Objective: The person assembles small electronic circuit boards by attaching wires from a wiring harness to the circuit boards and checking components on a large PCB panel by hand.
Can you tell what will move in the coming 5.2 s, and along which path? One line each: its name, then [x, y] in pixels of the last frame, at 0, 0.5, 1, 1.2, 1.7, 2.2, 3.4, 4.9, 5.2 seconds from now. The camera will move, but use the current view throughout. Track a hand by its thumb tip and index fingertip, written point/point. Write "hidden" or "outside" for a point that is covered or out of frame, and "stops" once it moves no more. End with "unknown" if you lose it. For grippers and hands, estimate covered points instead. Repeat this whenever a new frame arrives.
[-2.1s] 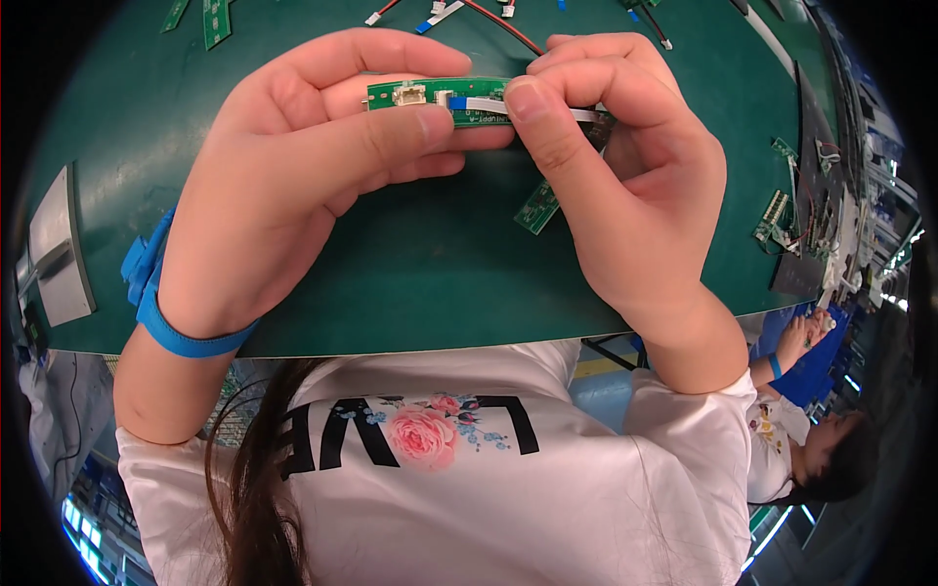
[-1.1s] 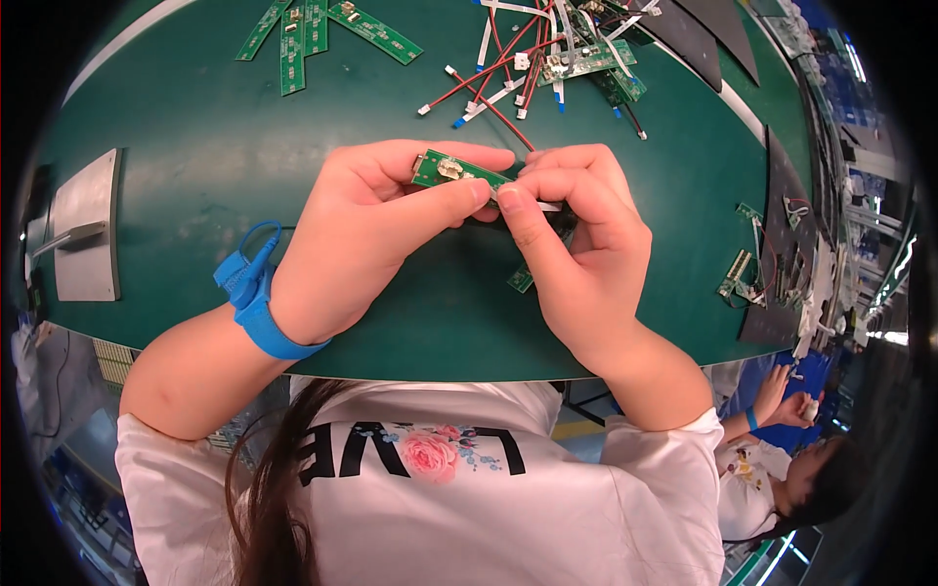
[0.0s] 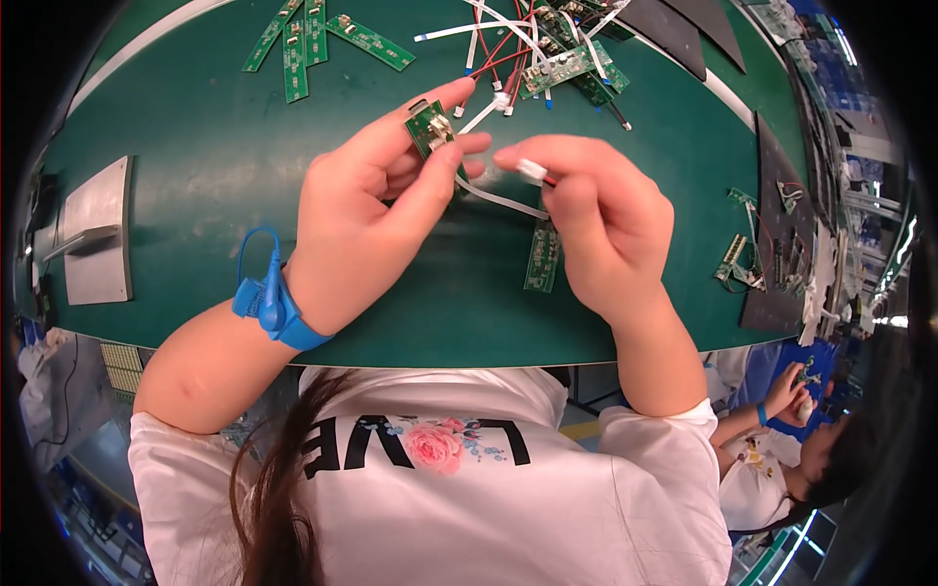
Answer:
narrow green circuit board with white socket: [437, 142] [468, 174] [486, 189] [481, 190] [628, 178] [726, 162] stops
green circuit board with ribbon cable and red wire: [544, 255] [529, 280] [527, 280] [524, 275] [656, 266] hidden [730, 253] stops
narrow green circuit board with white socket: [296, 62] [296, 62] [296, 62] [296, 62] [296, 62] [316, 71] [461, 293] [462, 151] [476, 163]
green circuit board with ribbon cable and red wire: [566, 67] [566, 67] [566, 67] [566, 67] [566, 67] [566, 67] [566, 67] [520, 140] [513, 134]
left hand: [451, 157]/[461, 92] [454, 195]/[475, 165] [449, 207]/[488, 183] [448, 217]/[496, 175] [415, 127]/[415, 88] [283, 66]/[264, 65] [415, 333]/[419, 311] [438, 165]/[443, 149] [435, 176]/[447, 135]
right hand: [534, 179]/[511, 163] [514, 197]/[511, 179] [508, 216]/[511, 204] [504, 212]/[505, 206] [657, 163]/[652, 170] [733, 201]/[764, 175] [545, 131]/[558, 127] [540, 152]/[534, 153] [528, 184]/[539, 186]

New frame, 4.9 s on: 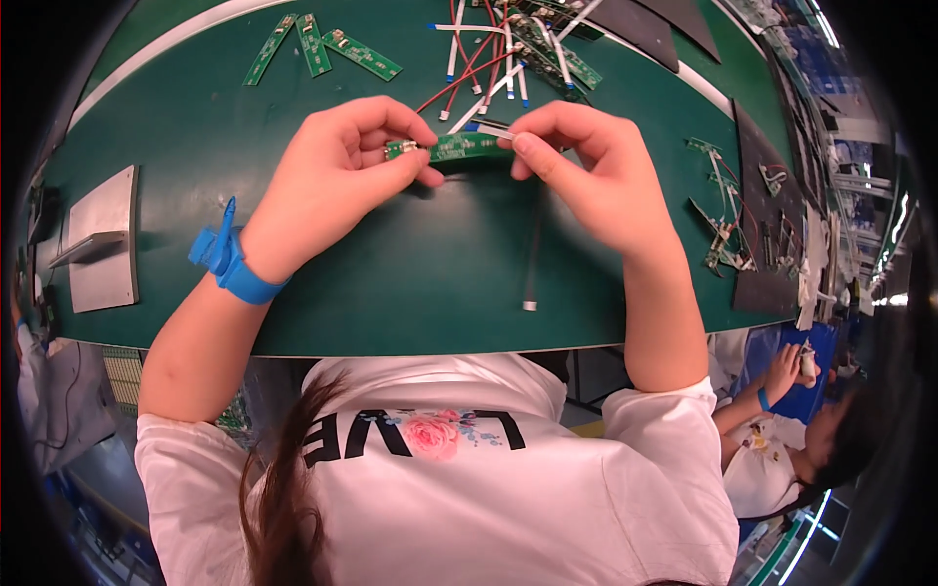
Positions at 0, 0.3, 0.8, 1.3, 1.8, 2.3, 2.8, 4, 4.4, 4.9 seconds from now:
narrow green circuit board with white socket: [447, 148] [458, 154] [451, 168] [449, 175] [449, 173] [448, 172] [448, 172] [456, 169] [440, 165] [379, 142]
green circuit board with ribbon cable and red wire: [495, 130] [496, 132] [499, 144] [499, 144] [489, 140] [488, 139] [487, 140] [489, 138] [491, 145] [467, 159]
left hand: [425, 159]/[430, 146] [423, 169]/[433, 133] [419, 177]/[436, 144] [421, 179]/[437, 153] unknown
right hand: [516, 143]/[511, 145] [507, 173]/[518, 174] [510, 198]/[507, 195] [505, 194]/[500, 190] [500, 195]/[494, 192] [501, 192]/[493, 188] [501, 192]/[494, 187] [494, 198]/[486, 194] [512, 156]/[500, 137] [493, 308]/[482, 291]

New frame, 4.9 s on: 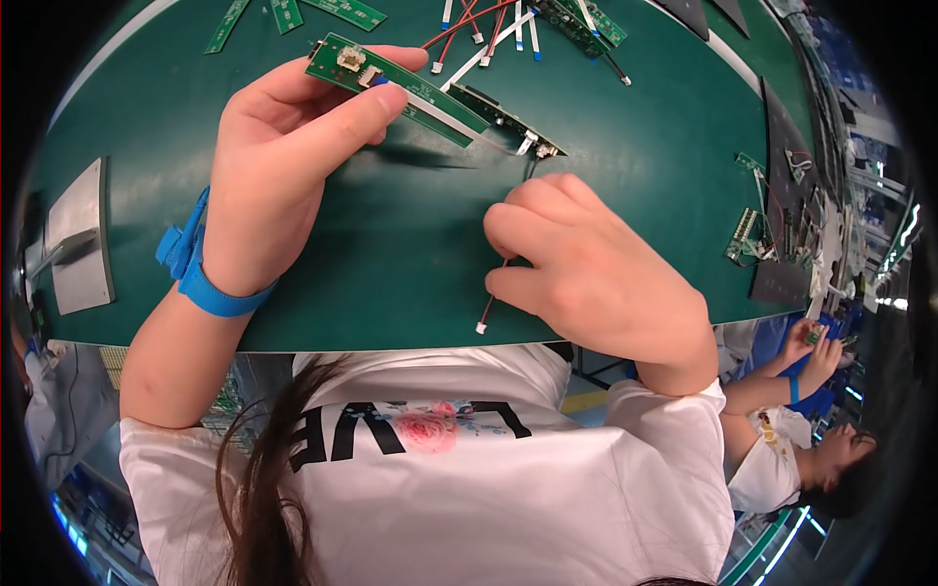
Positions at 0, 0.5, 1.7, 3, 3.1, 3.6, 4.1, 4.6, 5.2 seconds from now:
narrow green circuit board with white socket: [399, 91] [424, 73] [479, 138] [723, 136] stops
green circuit board with ribbon cable and red wire: [506, 120] [506, 168] [504, 205] [751, 228] stops
narrow green circuit board with white socket: [347, 9] [347, 9] [347, 9] [516, 187] [506, 199] [529, 147] [511, 129] [527, 179] [505, 216]
green circuit board with ribbon cable and red wire: hidden hidden hidden [610, 11] [610, 11] [610, 11] outside [644, 31] [706, 143]
left hand: [385, 106]/[403, 72] [420, 98]/[445, 71] [439, 183]/[485, 114] [431, 227]/[459, 197] [434, 239]/[455, 216] [481, 193]/[484, 159] [458, 167]/[462, 145] [465, 201]/[476, 177] [477, 227]/[498, 205]
right hand: [533, 305]/[520, 284] [568, 143]/[559, 127] [516, 181]/[512, 158] [522, 136]/[480, 133] [536, 119]/[496, 173] [621, 36]/[616, 18] outside [786, 26]/[773, 5] [758, 117]/[736, 94]

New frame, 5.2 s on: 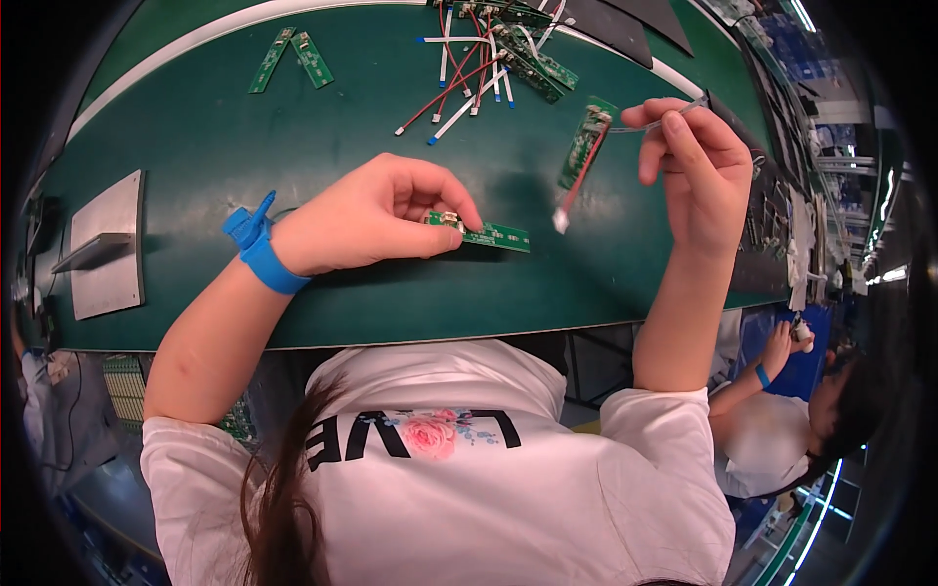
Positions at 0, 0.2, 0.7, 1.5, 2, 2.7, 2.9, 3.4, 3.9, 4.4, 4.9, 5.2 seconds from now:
narrow green circuit board with white socket: [479, 231] [479, 240] [485, 262] [456, 231] [467, 162] [437, 173] [437, 174] [440, 172] [453, 168] [444, 158] [434, 144] [428, 136]
green circuit board with ribbon cable and red wire: [586, 144] [539, 175] [524, 171] [498, 168] [535, 166] [490, 166] [489, 167] [492, 165] [503, 164] [506, 160] [511, 163] [515, 128]
left hand: [458, 243]/[473, 226] [456, 247]/[473, 234] [461, 269]/[480, 263] [461, 239]/[456, 240] [448, 195]/[465, 158] [420, 196]/[440, 167] [423, 192]/[442, 164] [423, 185]/[443, 163] [433, 187]/[453, 162] [443, 188]/[464, 162] [417, 166]/[428, 137] [415, 159]/[430, 136]
right hand: [671, 121]/[651, 108] [584, 111]/[567, 96] [561, 207]/[565, 188] [494, 227]/[493, 210] [511, 173]/[525, 175] [490, 195]/[494, 191] [490, 193]/[493, 190] [489, 190]/[491, 189] [490, 191]/[494, 187] [484, 192]/[489, 186] [522, 170]/[551, 192] [555, 102]/[530, 75]

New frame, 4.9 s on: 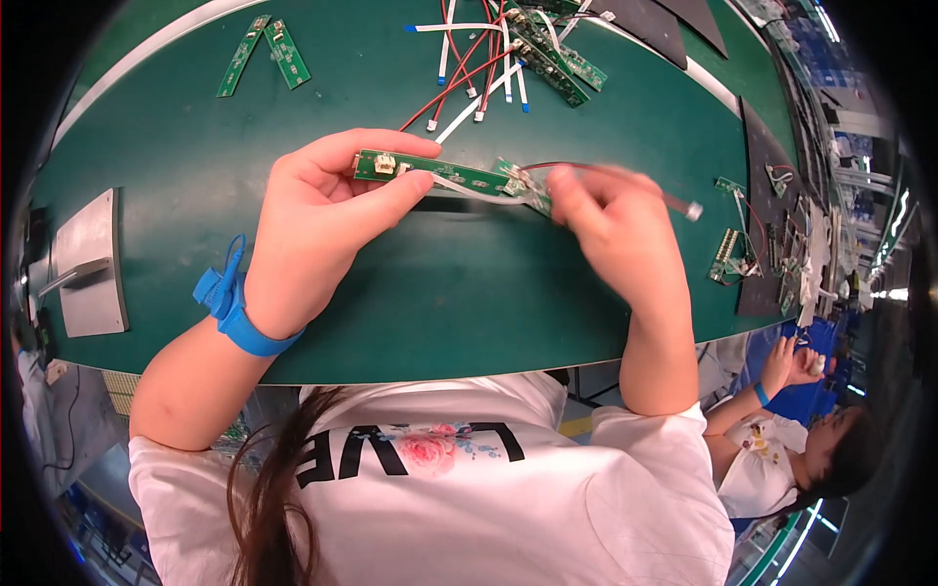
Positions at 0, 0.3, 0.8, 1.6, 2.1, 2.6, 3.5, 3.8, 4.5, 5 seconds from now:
narrow green circuit board with white socket: [437, 176] [429, 171] [387, 193] [436, 219] [474, 225] [726, 162] stops
green circuit board with ribbon cable and red wire: [531, 189] [542, 176] [487, 254] [487, 251] [513, 194] [620, 217] [732, 255] stops
narrow green circuit board with white socket: [287, 54] [287, 54] [287, 54] [287, 54] [287, 54] [342, 31] [506, 191] [498, 192] [490, 186] [497, 201]
green circuit board with ribbon cable and red wire: [575, 62] [575, 62] [575, 62] [575, 62] [575, 62] [575, 62] [575, 62] [575, 62] [651, 106] [603, 154]
left hand: [419, 183]/[433, 145] [417, 176]/[435, 146] [417, 185]/[448, 157] [429, 227]/[444, 221] [474, 238]/[484, 139] [291, 38]/[303, 25] [460, 240]/[477, 217] [450, 240]/[462, 219] [483, 207]/[483, 214] [481, 166]/[481, 217]
right hand: [540, 183]/[569, 207] [586, 114]/[558, 77] [495, 228]/[499, 208] [486, 237]/[484, 219] [522, 184]/[531, 181] [721, 178]/[750, 167] [515, 173]/[493, 177] [510, 172]/[489, 175] [667, 147]/[664, 146] [617, 197]/[625, 197]

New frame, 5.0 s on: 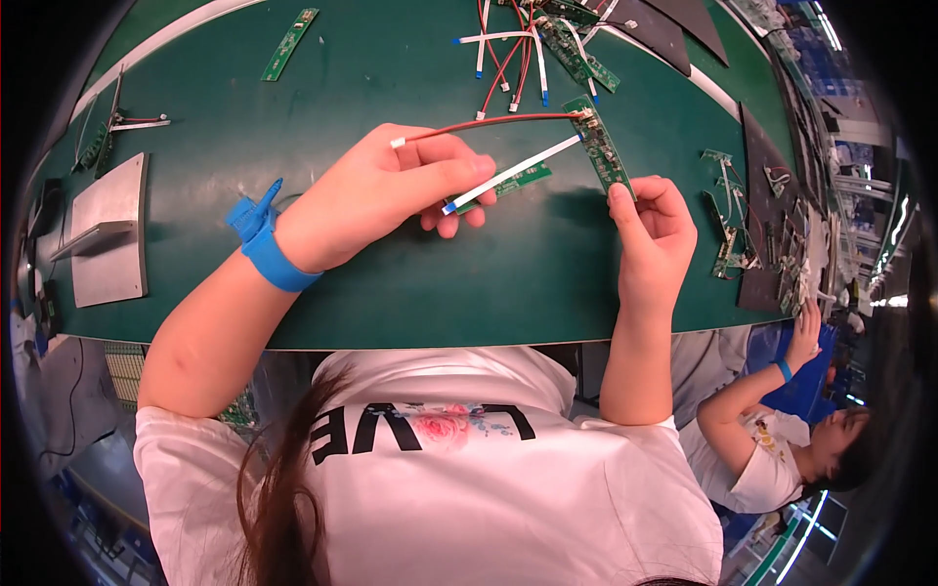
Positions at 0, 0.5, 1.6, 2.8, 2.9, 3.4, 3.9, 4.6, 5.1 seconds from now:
narrow green circuit board with white socket: [498, 188] [497, 197] [467, 193] [464, 207] [464, 205] [464, 204] [450, 204] [430, 131] [426, 190]
green circuit board with ribbon cable and red wire: [598, 146] [556, 171] [554, 189] [549, 217] [550, 218] [542, 214] [529, 217] [482, 190] [519, 247]
left hand: [482, 153]/[483, 202] [480, 195]/[478, 213] [433, 188]/[460, 175] [442, 222]/[462, 191] [440, 218]/[462, 185] [443, 217]/[464, 186] [447, 215]/[441, 199] [420, 144]/[410, 121] [440, 180]/[428, 182]
right hand: [613, 188]/[621, 188] [559, 214]/[561, 182] [529, 203]/[532, 198] [511, 217]/[509, 213] [512, 217]/[511, 213] [498, 217]/[495, 212] [500, 209]/[497, 195] [589, 133]/[565, 94] [479, 198]/[488, 188]

